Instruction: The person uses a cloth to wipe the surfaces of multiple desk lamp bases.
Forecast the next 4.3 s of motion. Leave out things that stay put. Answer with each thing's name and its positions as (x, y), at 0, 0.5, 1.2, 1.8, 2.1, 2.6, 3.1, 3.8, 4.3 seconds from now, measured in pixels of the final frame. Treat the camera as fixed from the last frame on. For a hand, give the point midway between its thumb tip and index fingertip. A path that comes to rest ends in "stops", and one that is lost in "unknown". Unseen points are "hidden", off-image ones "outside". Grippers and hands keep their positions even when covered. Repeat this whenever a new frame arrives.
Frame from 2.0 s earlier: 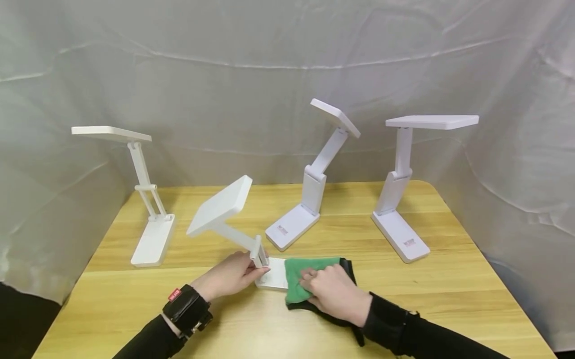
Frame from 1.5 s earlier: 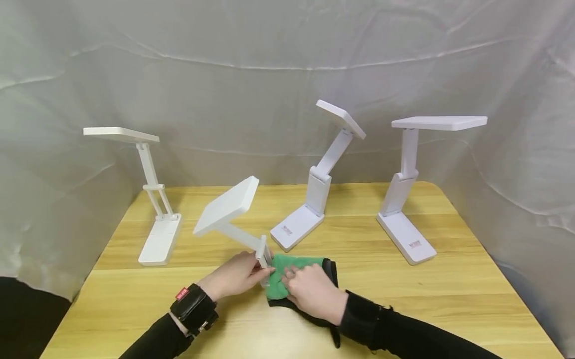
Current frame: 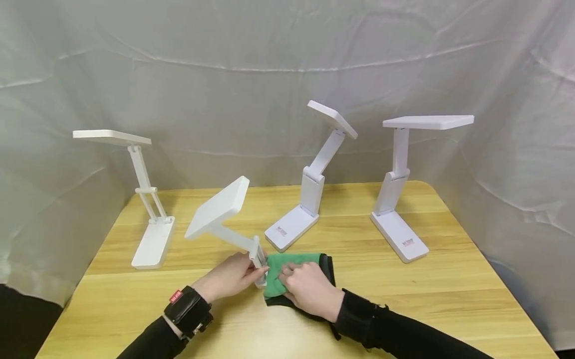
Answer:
green and black cleaning cloth: (297, 280) (315, 281) (319, 282) (319, 281) (299, 279) (317, 281) stops
right hand: (286, 286) (302, 287) (304, 287) (307, 288) (288, 286) (303, 284) (310, 287) (303, 282) (309, 281)

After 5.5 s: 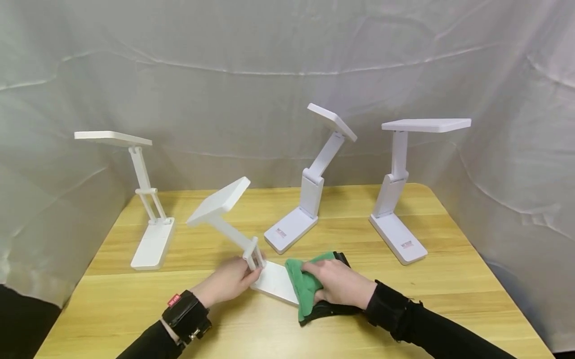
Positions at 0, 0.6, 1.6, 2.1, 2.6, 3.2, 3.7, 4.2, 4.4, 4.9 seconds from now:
white folding desk lamp: (250, 246) (245, 241) stops
green and black cleaning cloth: (315, 286) (307, 289) (301, 293) (300, 293) (300, 293) (280, 298) (284, 303) (278, 290) (280, 289) (292, 318)
left hand: (265, 263) (260, 259) (258, 260) (257, 259) (256, 260) (256, 262) (256, 263) (251, 271) stops
right hand: (306, 285) (295, 296) (288, 302) (286, 300) (287, 302) (280, 313) (280, 310) (270, 275) (271, 280) (288, 332)

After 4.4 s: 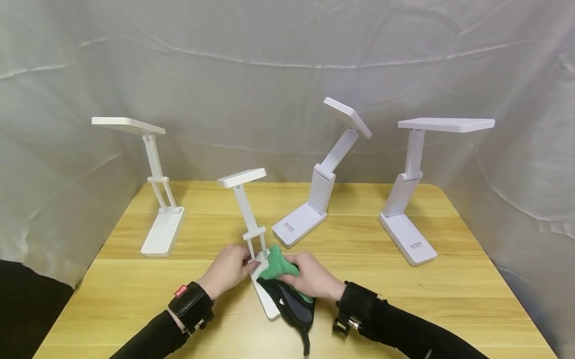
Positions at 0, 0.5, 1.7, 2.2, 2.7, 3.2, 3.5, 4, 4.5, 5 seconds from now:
white folding desk lamp: (253, 231) (253, 231) (210, 182) stops
lavender folding desk lamp: (324, 173) (324, 173) (324, 173) (324, 174) (317, 177) (306, 190) (306, 190) (296, 204) (291, 205) (291, 206)
green and black cleaning cloth: (287, 283) (299, 313) (301, 307) (334, 270) (347, 258) (344, 260) (339, 260) (305, 267) (302, 289) (298, 273)
left hand: (258, 265) (256, 262) (214, 209) (298, 216) (300, 230) (297, 232) (308, 189) (303, 206) (301, 212) (302, 213)
right hand: (278, 274) (295, 327) (296, 295) (336, 251) (352, 242) (349, 243) (343, 247) (296, 261) (291, 294) (287, 274)

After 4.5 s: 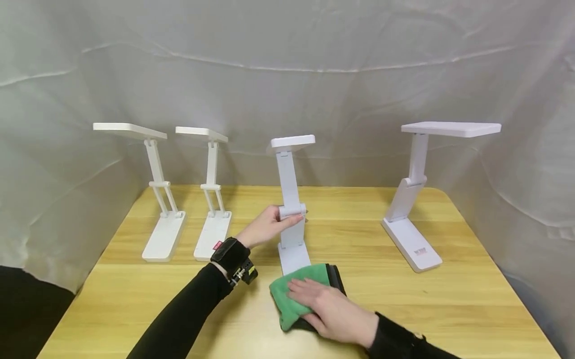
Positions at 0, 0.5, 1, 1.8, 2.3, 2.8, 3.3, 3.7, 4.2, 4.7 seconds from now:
green and black cleaning cloth: (304, 295) (300, 279) (302, 271) (309, 298) (306, 285) (307, 272) (314, 286) (315, 293) (310, 277) (308, 270)
right hand: (293, 300) (289, 280) (291, 270) (301, 296) (298, 282) (297, 268) (310, 266) (309, 269) (306, 260) (303, 257)

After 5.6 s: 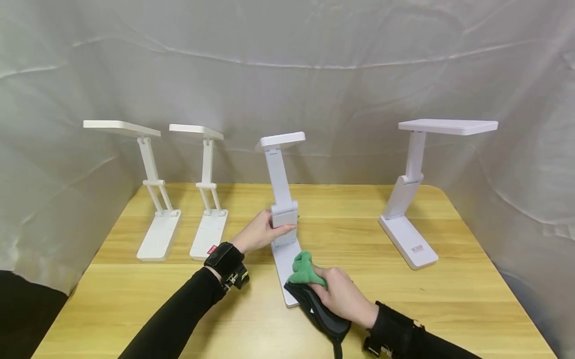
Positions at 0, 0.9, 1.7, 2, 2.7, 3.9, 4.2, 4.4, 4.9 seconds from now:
green and black cleaning cloth: (312, 296) (304, 270) (309, 283) (314, 292) (299, 288) (320, 260) (311, 261) (334, 264) (317, 264)
right hand: (308, 272) (300, 258) (304, 266) (302, 292) (292, 294) (305, 259) (299, 258) (318, 262) (303, 260)

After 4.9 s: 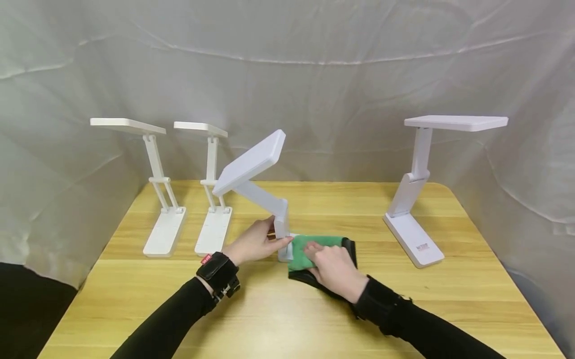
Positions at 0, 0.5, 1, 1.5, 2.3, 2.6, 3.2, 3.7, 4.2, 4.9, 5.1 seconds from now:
green and black cleaning cloth: (321, 261) (311, 259) (330, 262) (343, 264) (319, 261) (333, 263) (325, 260) (341, 261) (341, 270) (328, 284) (333, 279)
right hand: (307, 258) (299, 256) (313, 258) (327, 260) (306, 258) (319, 261) (312, 262) (328, 254) (330, 263) (317, 279) (328, 279)

